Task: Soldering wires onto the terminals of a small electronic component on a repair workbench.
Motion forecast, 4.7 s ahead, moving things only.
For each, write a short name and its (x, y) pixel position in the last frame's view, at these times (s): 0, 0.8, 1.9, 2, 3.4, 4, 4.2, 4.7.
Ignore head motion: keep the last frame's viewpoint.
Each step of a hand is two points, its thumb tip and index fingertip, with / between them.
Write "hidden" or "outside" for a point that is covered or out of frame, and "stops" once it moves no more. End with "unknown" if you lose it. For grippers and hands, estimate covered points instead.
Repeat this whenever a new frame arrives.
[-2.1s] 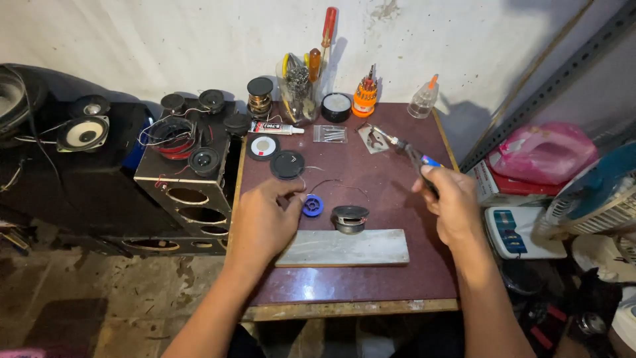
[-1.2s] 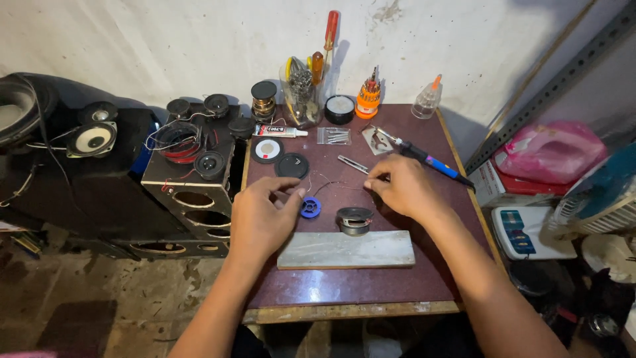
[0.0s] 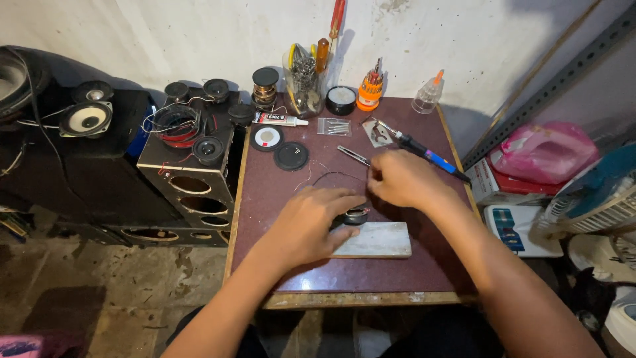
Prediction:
blue-handled soldering iron: (416, 147) (416, 147) (416, 147) (416, 147) (421, 147) (417, 145) (417, 145) (432, 138)
small black speaker driver: (352, 212) (332, 203) (339, 209) (340, 208) hidden (338, 205) stops
short red wire: hidden (378, 202) (368, 224) (369, 223) (366, 228) stops
left hand: (354, 232)/(363, 201) (332, 216)/(337, 189) (340, 229)/(347, 204) (340, 228)/(347, 203) (361, 237)/(372, 218) (327, 166)/(323, 156) (325, 173)/(328, 169) (304, 171)/(311, 168)
right hand: (369, 183)/(375, 182) (379, 184)/(383, 183) (378, 216)/(368, 217) (380, 215)/(370, 215) (413, 161)/(417, 154) (405, 152)/(415, 138) (409, 150)/(416, 139) (424, 145)/(431, 135)

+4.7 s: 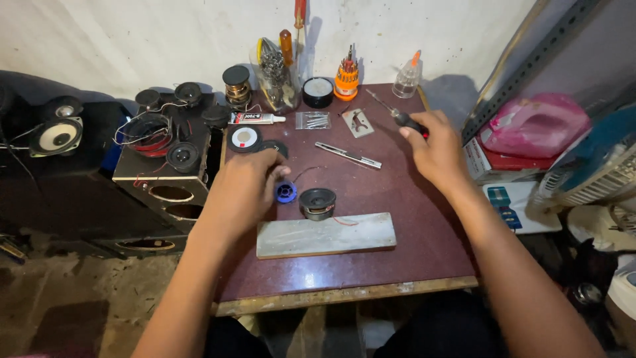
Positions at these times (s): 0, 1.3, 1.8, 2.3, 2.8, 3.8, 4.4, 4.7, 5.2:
blue-handled soldering iron: (411, 123) (427, 244) (427, 251) (425, 250) stops
left hand: (278, 171)/(285, 167) (346, 238)/(343, 234) (349, 235)/(343, 234) stops
right hand: (404, 131)/(410, 120) (426, 255)/(427, 230) (421, 259)/(422, 237) (418, 259)/(420, 235) stops

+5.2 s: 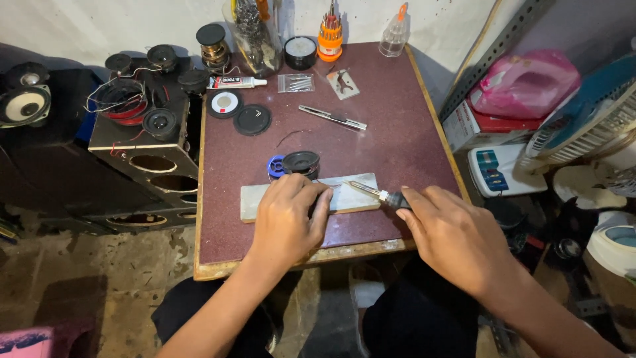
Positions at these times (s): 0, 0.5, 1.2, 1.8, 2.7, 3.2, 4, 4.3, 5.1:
blue-handled soldering iron: (402, 203) (403, 203) (401, 204) (401, 203) (400, 204) (400, 205) (406, 198) (422, 182) (420, 133)
right hand: (404, 213)/(404, 189) (402, 214)/(402, 190) (401, 215)/(401, 191) (401, 214)/(401, 191) (400, 216)/(401, 190) (399, 217)/(400, 190) (408, 210)/(407, 188) (423, 191)/(425, 172) (423, 124)/(422, 112)

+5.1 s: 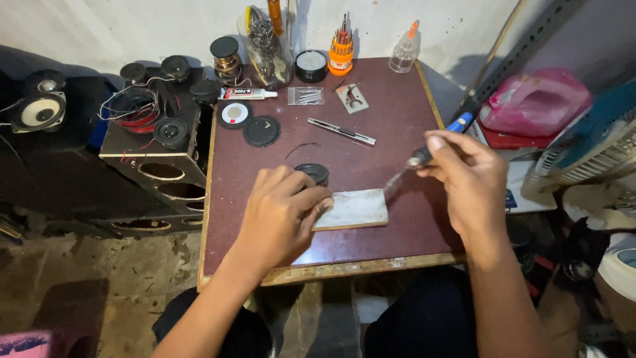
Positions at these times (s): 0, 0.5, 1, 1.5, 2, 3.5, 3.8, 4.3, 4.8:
blue-handled soldering iron: (429, 151) (406, 143) (396, 138) (388, 146) (384, 145) (381, 146) stops
right hand: (433, 143)/(432, 130) (404, 139)/(421, 127) (398, 133)/(394, 115) (389, 140)/(387, 122) (382, 141)/(384, 123) (379, 140)/(382, 122) stops

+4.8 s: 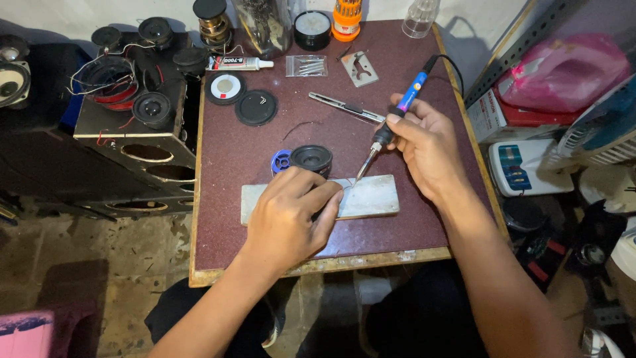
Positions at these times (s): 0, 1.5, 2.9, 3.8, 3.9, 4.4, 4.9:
right hand: (388, 121)/(392, 100) (398, 113)/(398, 97) (394, 118)/(395, 99) (387, 121)/(390, 100) stops

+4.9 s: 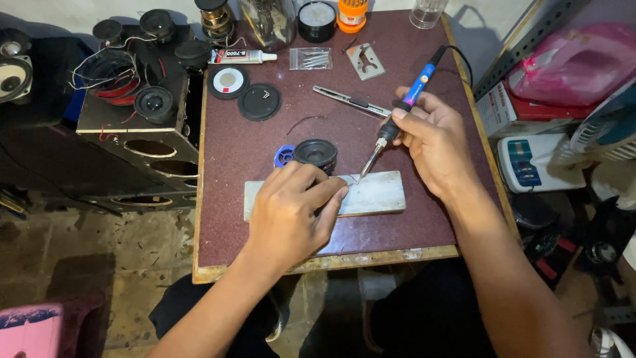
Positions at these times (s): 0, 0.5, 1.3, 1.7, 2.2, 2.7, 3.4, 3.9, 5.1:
blue-handled soldering iron: (396, 120) (393, 120) (398, 118) (401, 115) (407, 111) (401, 126) (408, 145) (404, 145) (401, 145)
left hand: (342, 187)/(343, 190) (339, 187)/(342, 190) (340, 187)/(343, 190) (339, 188)/(343, 189) (330, 189)/(338, 188) (322, 197)/(324, 198) stops
right hand: (391, 115)/(396, 92) (390, 114)/(396, 89) (396, 112)/(399, 90) (402, 108)/(402, 87) (408, 105)/(407, 86) (401, 120)/(403, 97) (411, 138)/(419, 118) (406, 138)/(414, 117) (402, 137)/(412, 117)

